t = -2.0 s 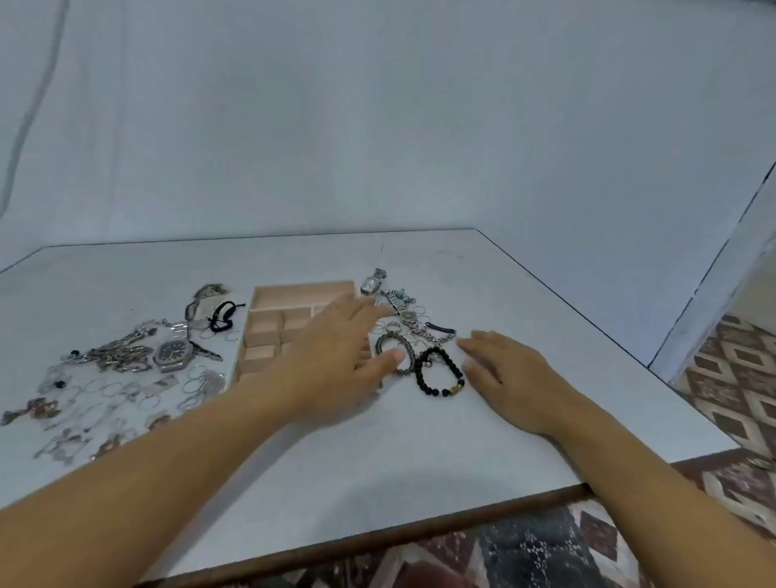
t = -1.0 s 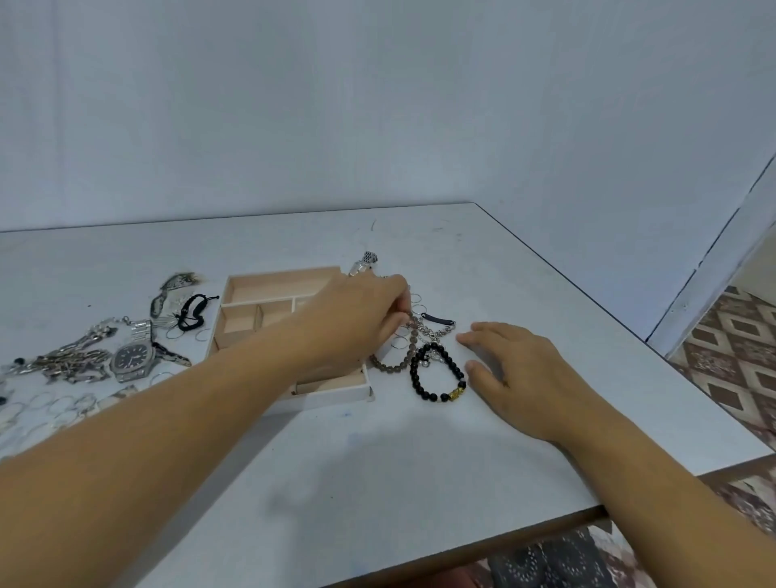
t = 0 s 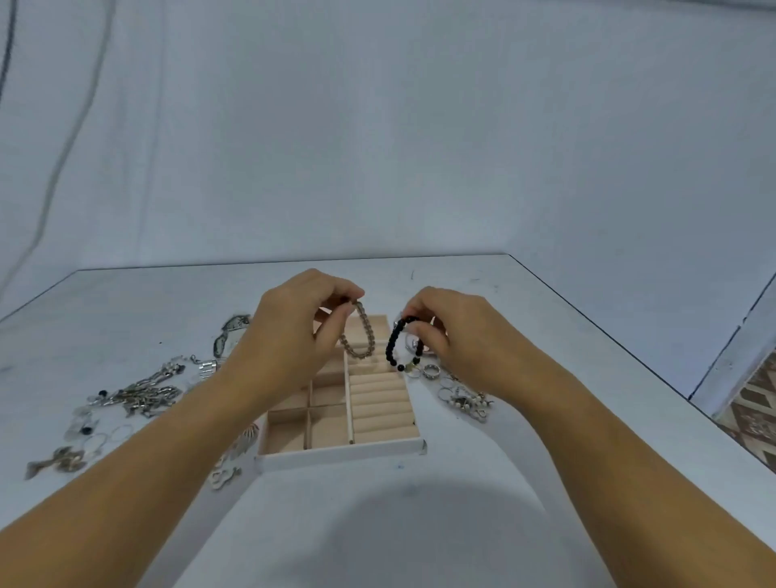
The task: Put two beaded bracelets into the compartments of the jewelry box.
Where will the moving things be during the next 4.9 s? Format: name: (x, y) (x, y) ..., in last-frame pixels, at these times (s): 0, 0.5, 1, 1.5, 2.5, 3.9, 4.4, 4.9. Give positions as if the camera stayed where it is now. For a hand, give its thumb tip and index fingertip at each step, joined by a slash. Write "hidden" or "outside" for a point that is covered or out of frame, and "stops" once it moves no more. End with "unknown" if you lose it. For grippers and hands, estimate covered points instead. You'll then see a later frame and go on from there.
brown beaded bracelet: (356, 330) (282, 333) (294, 355) (309, 355) (308, 354) (286, 367) stops
black beaded bracelet with gold charm: (405, 344) (337, 324) (344, 333) (344, 337) (342, 344) (282, 334) (296, 351) (316, 336)
left hand: (346, 305)/(361, 293) (275, 310)/(287, 297) (296, 341)/(300, 332) (301, 352)/(308, 350) (310, 347)/(326, 336) (241, 400)/(259, 368) stops
right hand: (409, 318)/(402, 319) (341, 301)/(333, 297) (345, 311)/(338, 305) (346, 315)/(340, 308) (343, 323)/(337, 315) (294, 310)/(286, 301) (299, 330)/(294, 324) (326, 308)/(316, 301)

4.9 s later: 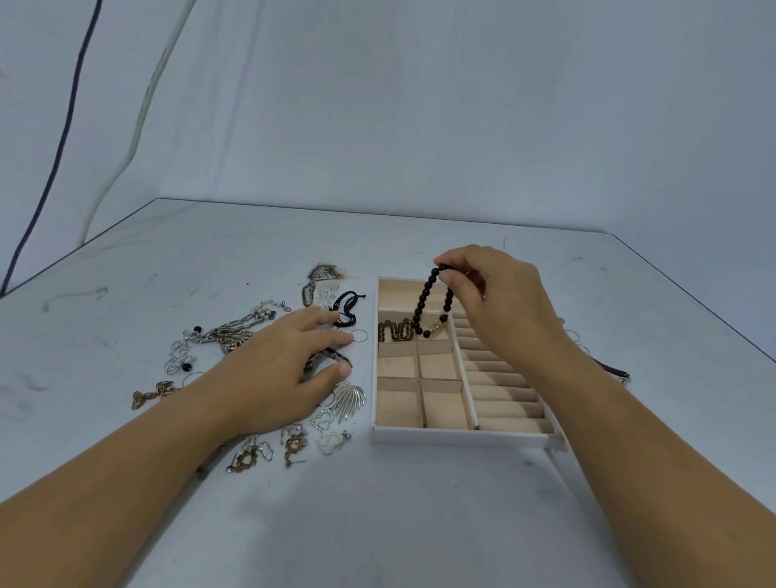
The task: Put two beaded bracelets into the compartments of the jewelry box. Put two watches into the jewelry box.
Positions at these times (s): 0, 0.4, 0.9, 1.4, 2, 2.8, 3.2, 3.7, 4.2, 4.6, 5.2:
black beaded bracelet with gold charm: (433, 301) (432, 318) (427, 327) (426, 332) (423, 334) (430, 332) stops
large silver watch with dark dial: hidden hidden hidden hidden hidden (300, 347) (300, 347) (303, 344) (342, 319) (418, 295) (433, 288)
left hand: (350, 361)/(359, 324) (351, 361)/(359, 326) (353, 363)/(362, 327) (351, 367)/(360, 327) (350, 367)/(360, 328) (315, 347)/(316, 307) (307, 352)/(304, 315) (312, 306)/(305, 302) (339, 271)/(344, 261) (421, 247)/(427, 232) (433, 249)/(442, 234)
right hand: (448, 269)/(435, 260) (431, 301)/(419, 291) (423, 317)/(427, 317) (423, 316)/(427, 330) (430, 324)/(414, 328) (411, 351)/(407, 303) (412, 359)/(401, 319) (412, 359)/(401, 321) (408, 357)/(402, 320) (490, 291)/(477, 286) (508, 274)/(521, 292)

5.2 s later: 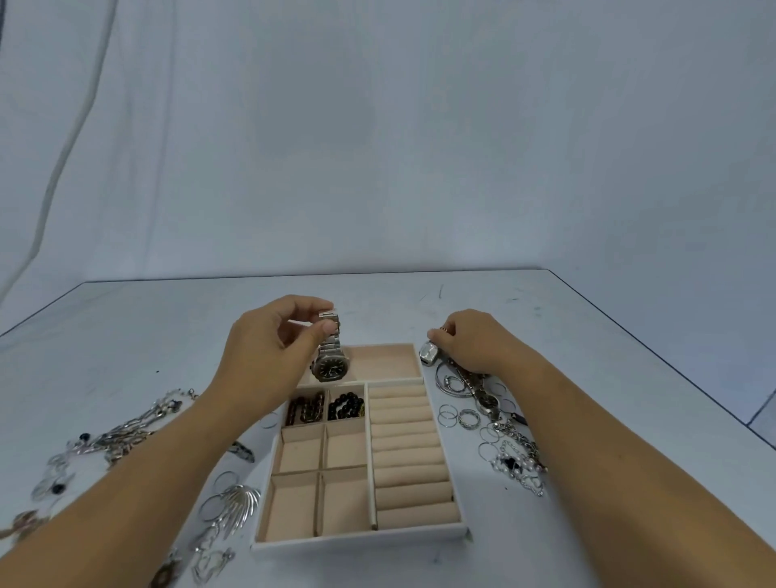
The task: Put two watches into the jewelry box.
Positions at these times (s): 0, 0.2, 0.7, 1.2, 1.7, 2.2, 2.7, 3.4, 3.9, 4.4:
large silver watch with dark dial: (330, 366) (326, 360) (312, 357) (310, 366) stops
small rectangular silver watch: (428, 352) (430, 348) (369, 346) (356, 335) (353, 353) (347, 364) (341, 368) stops
left hand: (331, 322)/(336, 308) (327, 316)/(330, 301) (307, 311)/(303, 296) (312, 320)/(309, 310) (315, 332)/(315, 328) (310, 346)/(316, 337) (274, 397)/(281, 365) (280, 417)/(291, 382) (279, 417)/(293, 380) (278, 397)/(290, 360)
right hand: (432, 330)/(451, 346) (427, 322)/(433, 318) (363, 321)/(369, 309) (348, 300)/(349, 291) (343, 316)/(343, 308) (334, 327)/(334, 320) (331, 328)/(332, 319) (327, 346)/(338, 341) (332, 340)/(328, 342) (386, 328)/(383, 333)

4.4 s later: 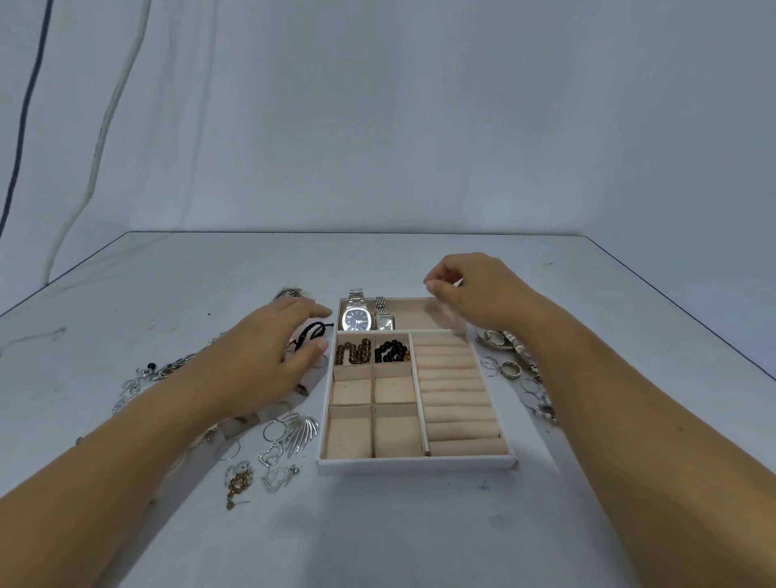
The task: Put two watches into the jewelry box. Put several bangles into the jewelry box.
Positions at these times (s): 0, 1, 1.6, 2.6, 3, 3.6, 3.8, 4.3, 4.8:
small round silver watch: hidden (523, 354) (530, 353) (558, 329) (548, 324) (477, 300) (473, 303) (475, 311) (440, 307)
silver bangle with turquoise charms: (496, 332) (496, 332) (496, 332) (492, 328) (488, 298) (412, 287) (419, 300) (419, 316) (417, 314)
left hand: (331, 337)/(339, 305) (473, 391)/(469, 346) (477, 389)/(472, 346) (500, 311)/(496, 311) (486, 269)/(489, 277) (403, 262)/(404, 264) (405, 278)/(407, 281) (414, 295)/(405, 298) (379, 325)/(371, 297)
right hand: (430, 280)/(426, 285) (499, 325)/(493, 320) (515, 312)/(523, 311) (549, 290)/(545, 285) (538, 283)/(535, 278) (475, 254)/(470, 248) (473, 259)/(470, 254) (473, 268)/(470, 260) (437, 264)/(433, 257)

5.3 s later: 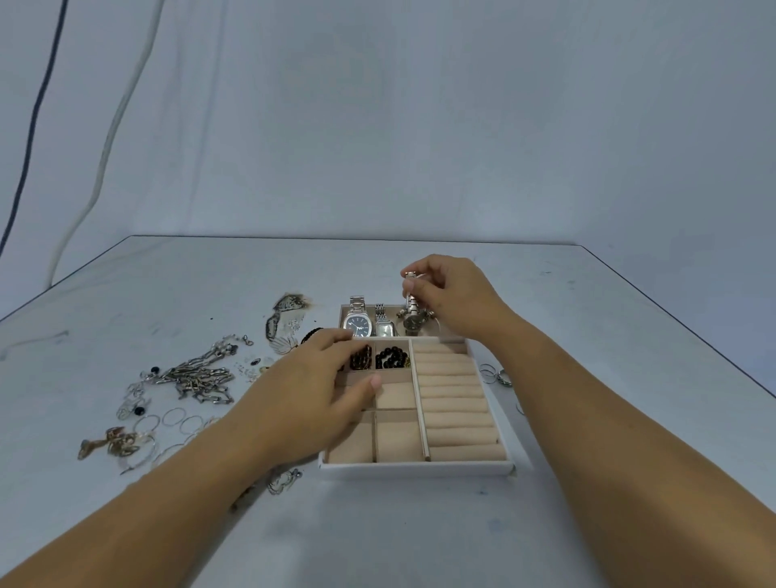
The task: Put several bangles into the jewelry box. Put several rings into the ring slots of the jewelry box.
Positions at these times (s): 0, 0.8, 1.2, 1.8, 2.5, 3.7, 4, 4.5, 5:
thick patterned silver ring: (507, 377) (507, 377) (507, 377) (507, 377) (519, 366) (430, 340) (426, 337) (426, 341) (429, 345)
silver ring with ornament: (491, 331) (491, 331) (491, 331) (491, 331) (491, 331) (491, 331) (489, 326) (485, 318) (468, 332)
left hand: (380, 376)/(374, 330) (376, 373)/(373, 331) (384, 372)/(376, 328) (513, 368)/(511, 337) (530, 361)/(522, 366) (420, 339)/(432, 333) (416, 340)/(424, 330) (420, 339)/(424, 333) (427, 342)/(434, 338)
right hand: (405, 280)/(401, 276) (406, 307)/(410, 307) (446, 300)/(447, 300) (590, 392)/(575, 366) (590, 392)/(575, 362) (490, 329)/(475, 312) (487, 328)/(484, 322) (487, 318)/(482, 310) (471, 336)/(465, 321)

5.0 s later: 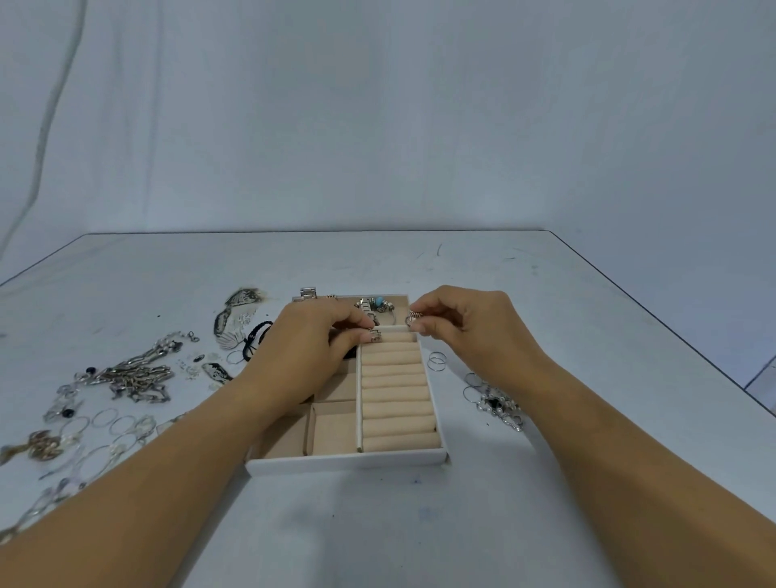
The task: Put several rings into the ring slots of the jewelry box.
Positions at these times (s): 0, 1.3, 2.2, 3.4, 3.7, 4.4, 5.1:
silver ring with ornament: (413, 320) (395, 338) stops
thin silver ring: (438, 358) (438, 358) (438, 358) (497, 316) (490, 314) (474, 322) (427, 337)
thin silver ring: (436, 364) (436, 364) (436, 364) (447, 353) (449, 350) (400, 314) (383, 348)
left hand: (371, 332)/(378, 328) (356, 389)/(358, 339) (354, 388)/(357, 347) (470, 354)/(456, 340) (468, 356)/(443, 341) (403, 318)/(399, 316) (380, 345)/(388, 345)
right hand: (416, 324)/(411, 309) (399, 334)/(392, 328) (432, 357)/(426, 342) (493, 317)/(500, 311) (487, 316)/(492, 308) (471, 322)/(479, 316) (427, 334)/(428, 333)

